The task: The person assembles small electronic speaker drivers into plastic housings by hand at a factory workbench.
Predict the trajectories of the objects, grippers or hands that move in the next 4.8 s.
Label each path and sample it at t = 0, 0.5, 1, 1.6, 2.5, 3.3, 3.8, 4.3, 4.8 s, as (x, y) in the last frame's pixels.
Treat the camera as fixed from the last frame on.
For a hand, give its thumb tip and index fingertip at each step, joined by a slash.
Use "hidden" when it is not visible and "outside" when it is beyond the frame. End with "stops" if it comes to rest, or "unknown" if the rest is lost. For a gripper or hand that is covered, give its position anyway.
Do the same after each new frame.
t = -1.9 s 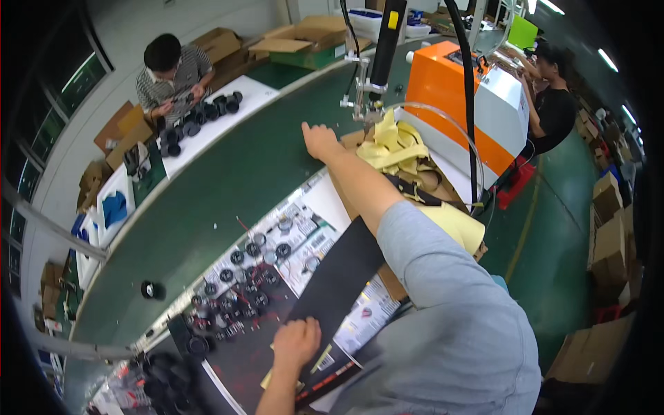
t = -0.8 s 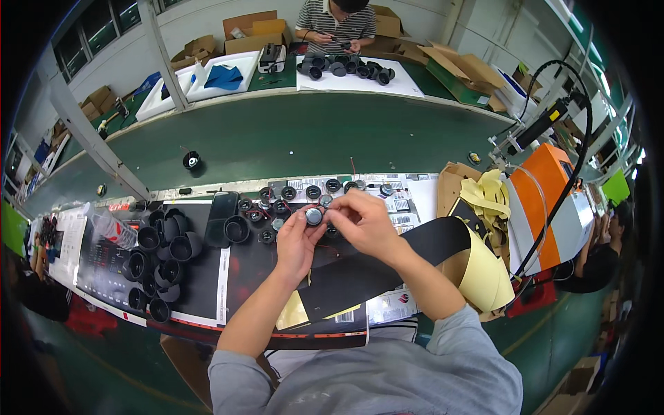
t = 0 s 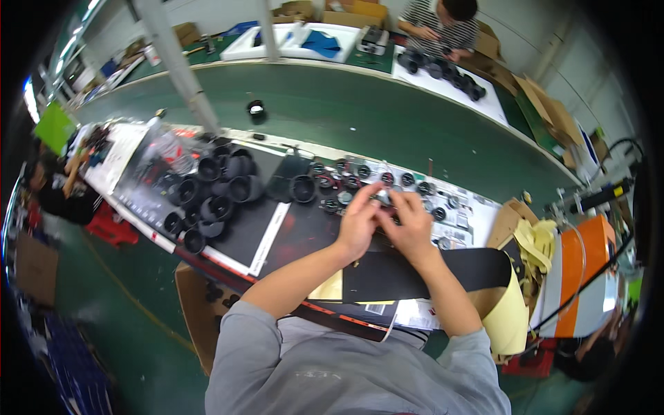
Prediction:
small speaker driver with red wires: (383, 197) (403, 198) (418, 183) (398, 196) (375, 205) (374, 209) (374, 210) (370, 209) (379, 203)
black plastic cup housing: (303, 188) (303, 188) (296, 185) (367, 203) (373, 207) (369, 208) (370, 212) (370, 212) (375, 204)
left hand: (375, 201)/(381, 185) (341, 190)/(349, 190) (297, 181)/(288, 171) (361, 190)/(376, 188) (360, 196)/(380, 187) (356, 187)/(384, 197) (358, 186)/(377, 209) (359, 187)/(375, 211) (356, 184)/(367, 190)
right hand: (382, 210)/(391, 192) (398, 205)/(404, 193) (420, 194)/(424, 179) (400, 209)/(402, 194) (379, 215)/(383, 203) (378, 220)/(381, 206) (375, 221)/(380, 213) (373, 216)/(377, 208) (380, 201)/(381, 191)

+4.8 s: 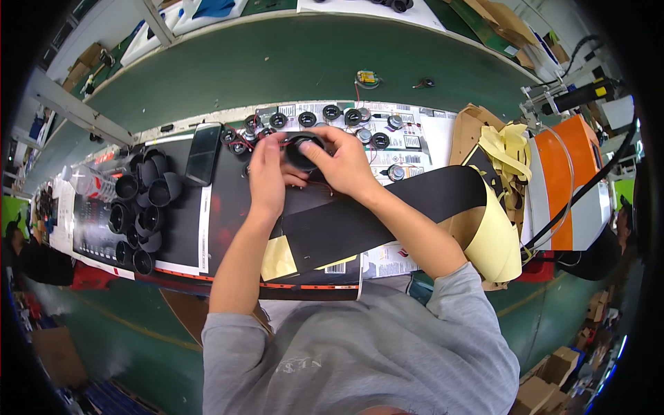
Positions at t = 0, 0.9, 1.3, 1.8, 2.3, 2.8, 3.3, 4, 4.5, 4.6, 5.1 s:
small speaker driver with red wires: (305, 149) hidden hidden (310, 150) hidden hidden hidden (264, 77) hidden hidden hidden
black plastic cup housing: (303, 151) (287, 151) (288, 159) (296, 153) (288, 161) (280, 166) (307, 120) (246, 83) (221, 83) stops
small speaker driver with red wires: (426, 83) (426, 83) (426, 83) (426, 83) (426, 83) (426, 83) (426, 83) (426, 83) (426, 83) (426, 83) (378, 119)
left hand: (271, 138)/(289, 139) (293, 162)/(290, 151) (299, 168)/(298, 167) (271, 154)/(269, 136) (294, 155)/(297, 142) (292, 156)/(296, 147) (258, 142)/(290, 132) (270, 70)/(264, 79) (275, 55)/(250, 56) (287, 70)/(264, 68) (289, 135)/(285, 111)
right hand: (304, 147)/(304, 135) (294, 155)/(300, 135) (294, 161)/(303, 146) (301, 147)/(297, 140) (293, 159)/(287, 146) (290, 166)/(290, 147) (334, 135)/(341, 101) (287, 181)/(292, 175) (281, 183)/(291, 182) (283, 184)/(293, 182) (299, 158)/(315, 130)

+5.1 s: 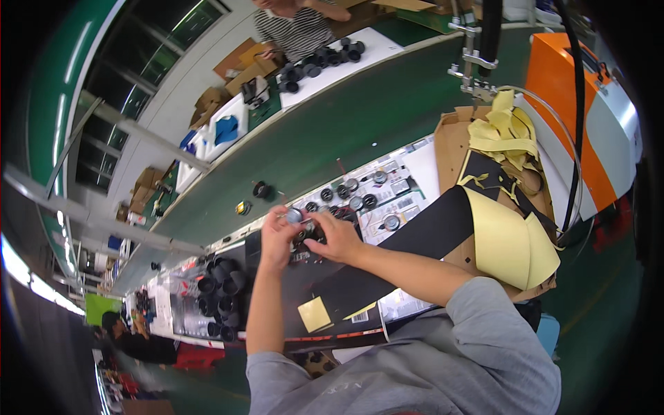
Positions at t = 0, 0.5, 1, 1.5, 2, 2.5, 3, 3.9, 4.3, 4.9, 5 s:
small speaker driver with red wires: (294, 216) (291, 275) (294, 270) (302, 242) (289, 232) (277, 245) (284, 243) (291, 240) (285, 241) (294, 236) (294, 236)
black plastic cup housing: hidden hidden hidden (281, 255) (299, 227) (297, 238) (308, 241) (305, 236) (298, 235) (302, 232) (303, 231)
left hand: (296, 226)/(287, 210) (291, 254)/(294, 255) (237, 278)/(234, 280) (288, 270)/(282, 263) (286, 235)/(298, 219) (282, 236)/(297, 222) (287, 238)/(306, 222) (306, 238)/(304, 220) (290, 228)/(292, 217) (301, 227)/(297, 215) (300, 226)/(298, 214)
right hand: (308, 240)/(312, 216) (307, 276)/(299, 262) (313, 265)/(307, 253) (306, 237)/(307, 228) (299, 227)/(298, 214) (304, 245)/(295, 233) (305, 248)/(308, 237) (310, 237)/(310, 234) (333, 308)/(328, 307) (338, 319)/(331, 316) (337, 318)/(333, 315)

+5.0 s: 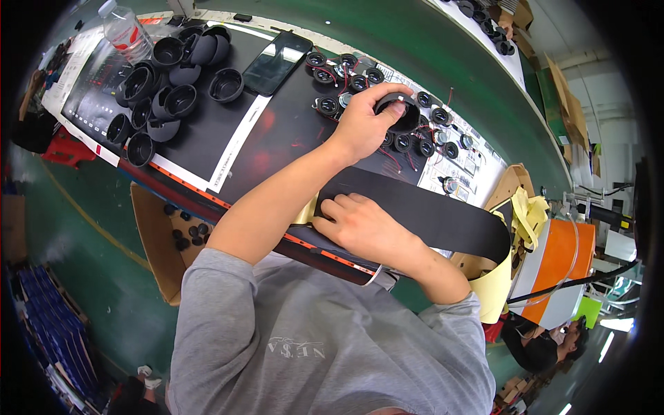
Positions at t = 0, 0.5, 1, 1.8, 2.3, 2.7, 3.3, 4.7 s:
black plastic cup housing: (397, 112) (387, 117) (390, 115) (395, 118) (396, 121) (394, 117) (403, 124) hidden
long black foam sheet with yellow backing: (415, 207) (425, 218) (417, 224) (407, 213) stops
left hand: (405, 107)/(414, 94) (393, 110)/(399, 100) (397, 102)/(400, 93) (393, 109)/(402, 103) (391, 113)/(400, 99) (393, 106)/(385, 86) (397, 134)/(402, 119) (386, 147)/(397, 143)
right hand: (335, 231)/(331, 223) (327, 220)/(329, 216) (318, 205)/(324, 196) (407, 133)/(406, 131) (411, 123)/(425, 110) (410, 118)/(396, 103) (416, 119)/(396, 107) (393, 128)/(388, 134)

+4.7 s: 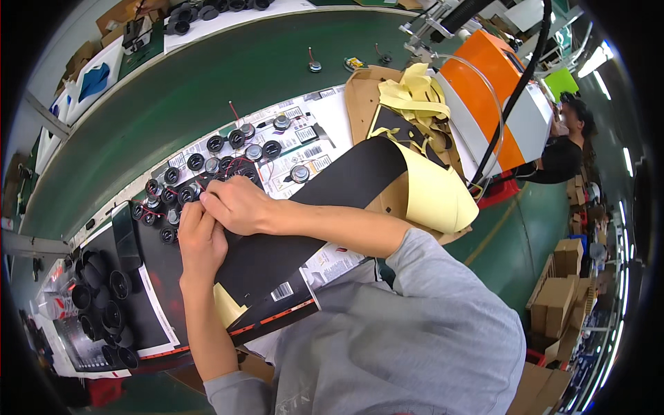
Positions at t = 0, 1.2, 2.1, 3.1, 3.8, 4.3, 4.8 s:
small speaker driver with red wires: hidden (209, 184) hidden (199, 166) (164, 199) (152, 209) (149, 194)
black plastic cup housing: hidden (211, 186) (198, 177) (198, 169) (165, 199) (152, 209) (150, 195)
left hand: (219, 216)/(219, 208) (201, 193)/(198, 178) (196, 200)/(185, 185) (171, 193)/(160, 176) (163, 196)/(163, 189) (154, 201)/(155, 196) (139, 203)/(146, 183)
right hand: (206, 202)/(214, 203) (204, 184)/(191, 176) (201, 211)/(188, 176) (194, 189)/(187, 174) (209, 188)/(198, 178) (214, 176)/(201, 168) (192, 165)/(186, 176)

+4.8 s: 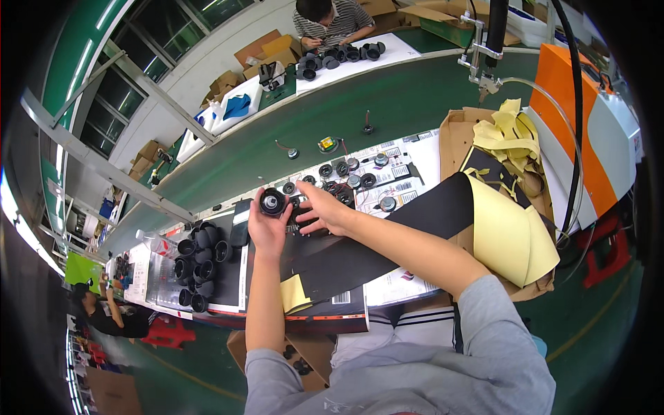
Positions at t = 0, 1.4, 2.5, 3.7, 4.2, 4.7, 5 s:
small speaker driver with red wires: (271, 201) (226, 185) (226, 185) hidden hidden hidden hidden
black plastic cup housing: (272, 202) (196, 202) stops
black plastic cup housing: (221, 252) hidden hidden (306, 243) (278, 220) (288, 225) (294, 242)
small speaker driver with red wires: (293, 154) (265, 160) (273, 212) stops
small speaker driver with red wires: (368, 129) (341, 131) (291, 272) (312, 236) (311, 221) (303, 215) (290, 221)
left hand: (255, 199)/(265, 188) (270, 162)/(261, 162) (239, 251)/(235, 241) (314, 240)/(321, 233) (259, 212)/(281, 196) (278, 216)/(300, 205) (285, 211)/(315, 207)
right hand: (298, 180)/(299, 191) (345, 132)/(357, 128) (313, 245)/(322, 243) (327, 257)/(328, 245) (331, 223)/(337, 221) (325, 224)/(324, 211) (311, 237)/(307, 221)

